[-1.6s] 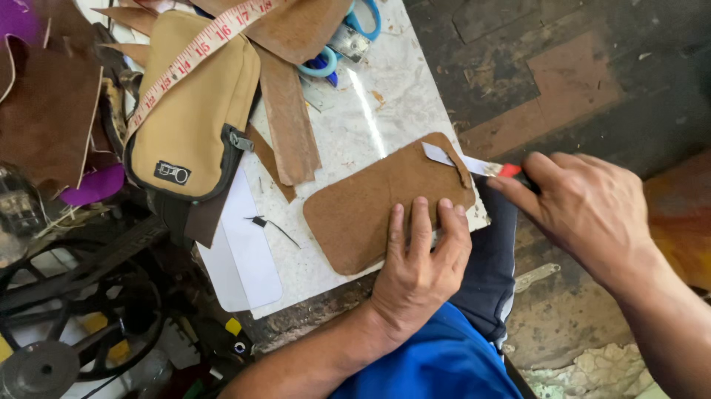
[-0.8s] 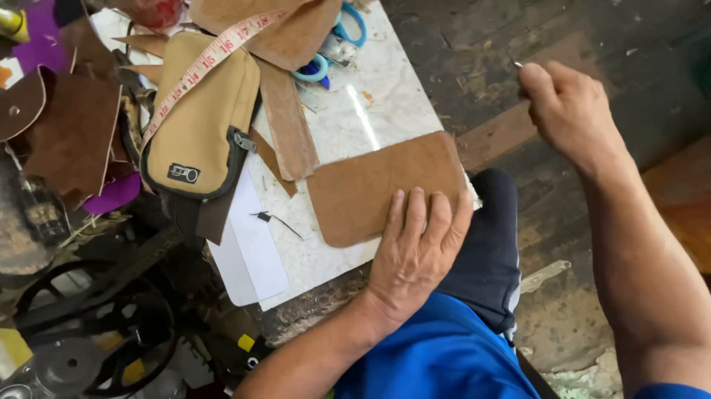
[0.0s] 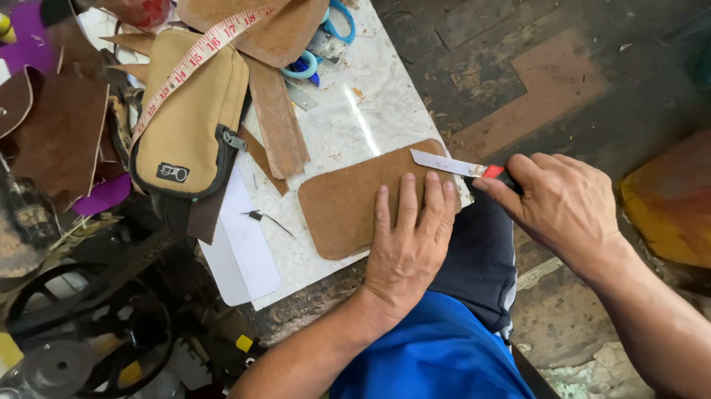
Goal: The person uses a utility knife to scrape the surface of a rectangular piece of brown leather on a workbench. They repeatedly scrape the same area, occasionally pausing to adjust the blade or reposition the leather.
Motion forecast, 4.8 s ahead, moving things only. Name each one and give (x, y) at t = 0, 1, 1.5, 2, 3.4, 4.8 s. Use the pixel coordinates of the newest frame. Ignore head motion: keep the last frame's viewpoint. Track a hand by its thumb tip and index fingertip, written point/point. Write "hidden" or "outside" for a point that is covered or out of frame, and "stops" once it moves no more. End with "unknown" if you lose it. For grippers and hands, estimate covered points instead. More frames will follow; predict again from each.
rounded rectangular brown leather piece: (375, 199) (376, 197) (376, 197) (378, 197) (377, 184) (374, 179)
red and black utility knife: (492, 172) (478, 161) (479, 156) (472, 96) (484, 172) (476, 159)
right hand: (481, 182)/(530, 191) (468, 171)/(514, 177) (469, 162)/(515, 175) (461, 104)/(510, 114) (473, 183)/(524, 185) (465, 172)/(514, 171)

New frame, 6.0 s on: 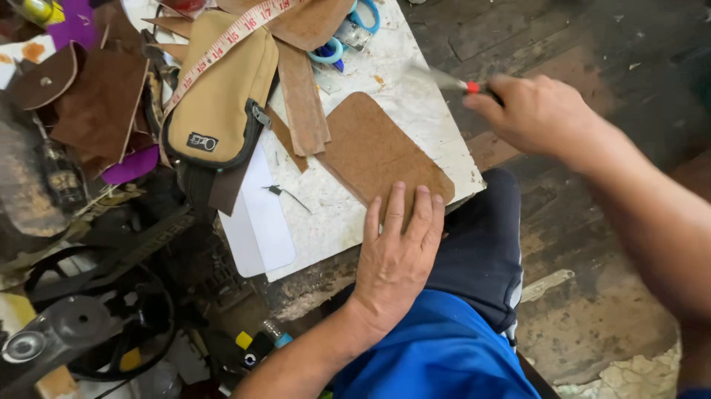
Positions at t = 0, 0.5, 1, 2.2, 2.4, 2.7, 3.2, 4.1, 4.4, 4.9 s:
rounded rectangular brown leather piece: (383, 156) (414, 136) (410, 135) (406, 130) (405, 128) (405, 128) (407, 127) (418, 134) (421, 142) (418, 141)
red and black utility knife: (473, 88) (519, 189) (507, 179) (508, 175) (506, 172) (498, 165) (505, 163) (543, 107) (518, 175) (506, 170)
left hand: (427, 225)/(437, 197) (453, 204)/(466, 179) (450, 202)/(464, 179) (457, 194)/(466, 174) (456, 193)/(464, 175) (457, 193)/(465, 174) (456, 192)/(464, 175) (445, 194)/(466, 170) (450, 199)/(469, 173) (461, 197)/(472, 171)
right hand: (468, 104)/(506, 117) (509, 203)/(552, 206) (495, 188)/(541, 196) (496, 184)/(543, 192) (494, 179)/(539, 189) (487, 172)/(532, 182) (492, 170)/(541, 181) (535, 108)/(567, 136) (507, 184)/(552, 195) (494, 179)/(539, 187)

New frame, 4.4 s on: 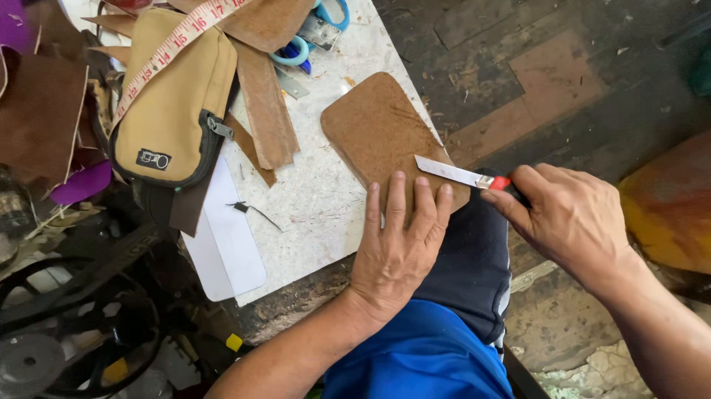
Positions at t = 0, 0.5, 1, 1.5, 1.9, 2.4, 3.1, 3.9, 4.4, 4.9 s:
rounded rectangular brown leather piece: (394, 153) (392, 152) (391, 151) (393, 153) (392, 151) (392, 151) (394, 151) (406, 174) stops
red and black utility knife: (500, 183) (487, 178) (472, 169) (487, 169) (479, 160) (478, 153) (462, 132) (524, 136) (490, 173) (480, 166)
right hand: (488, 193)/(535, 203) (475, 187)/(522, 195) (460, 180)/(509, 186) (475, 181)/(523, 188) (468, 169)/(516, 178) (466, 159)/(514, 168) (449, 142)/(498, 145) (522, 138)/(556, 169) (480, 183)/(529, 192) (469, 175)/(517, 186)

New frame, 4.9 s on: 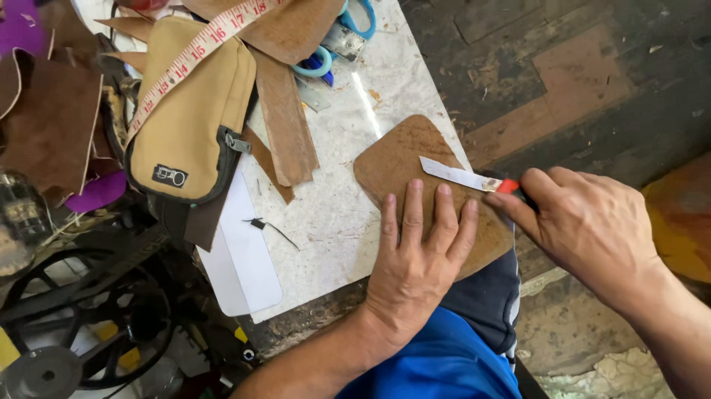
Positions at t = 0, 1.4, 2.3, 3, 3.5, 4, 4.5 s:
red and black utility knife: (508, 187) (494, 166) (489, 153) (497, 150) (480, 137) (474, 129) (553, 75)
right hand: (495, 196)/(547, 211) (482, 179)/(535, 185) (475, 166)/(528, 167) (484, 161)/(534, 164) (463, 148)/(512, 151) (461, 141)/(513, 142) (543, 79)/(569, 85)

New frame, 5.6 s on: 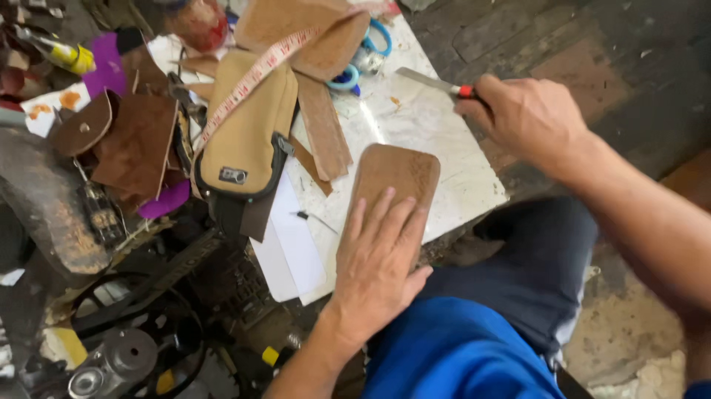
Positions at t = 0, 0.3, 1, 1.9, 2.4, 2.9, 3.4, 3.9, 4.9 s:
rounded rectangular brown leather piece: (390, 213) (406, 206) (436, 214) (435, 209) (436, 208) (437, 207) (425, 200) (409, 191) (412, 186)
red and black utility knife: (465, 92) (540, 133) (536, 193) (519, 178) (522, 172) (507, 161) (525, 106) (526, 195) (518, 179)
left hand: (428, 271)/(424, 209) (464, 253)/(453, 190) (476, 212)/(482, 187) (476, 208)/(481, 181) (476, 210)/(481, 181) (475, 208)/(481, 181) (462, 216)/(479, 188) (451, 218)/(472, 190) (464, 206)/(475, 183)
right hand: (459, 105)/(495, 103) (531, 152)/(547, 145) (528, 201)/(570, 209) (508, 187)/(552, 193) (512, 179)/(554, 185) (494, 173)/(541, 173) (516, 109)/(553, 125) (516, 204)/(558, 211) (508, 184)/(550, 193)

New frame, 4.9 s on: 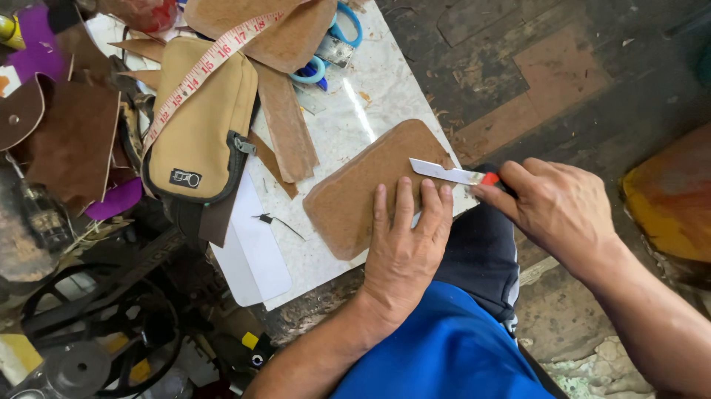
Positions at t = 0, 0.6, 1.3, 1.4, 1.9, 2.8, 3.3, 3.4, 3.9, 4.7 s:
rounded rectangular brown leather piece: (380, 190) (379, 188) (378, 188) (380, 188) (381, 186) (380, 187) (381, 187) (382, 187) (382, 186) (360, 203)
red and black utility knife: (490, 180) (485, 172) (473, 155) (484, 158) (481, 152) (462, 130) (453, 118) (457, 121) (531, 64) (460, 92)
left hand: (433, 211)/(445, 187) (431, 210)/(445, 188) (431, 208)/(445, 187) (431, 208)/(444, 188) (431, 207)/(445, 186) (433, 205)/(445, 187) (433, 208)/(444, 186) (432, 207)/(445, 187) (428, 221)/(457, 196) (406, 276)/(405, 226)
right hand: (480, 185)/(521, 195) (474, 179)/(516, 186) (462, 164)/(506, 166) (472, 165)/(515, 172) (470, 159)/(511, 163) (449, 141)/(493, 138) (439, 127)/(486, 129) (443, 130)/(489, 134) (512, 84)/(528, 91) (455, 113)/(494, 110)

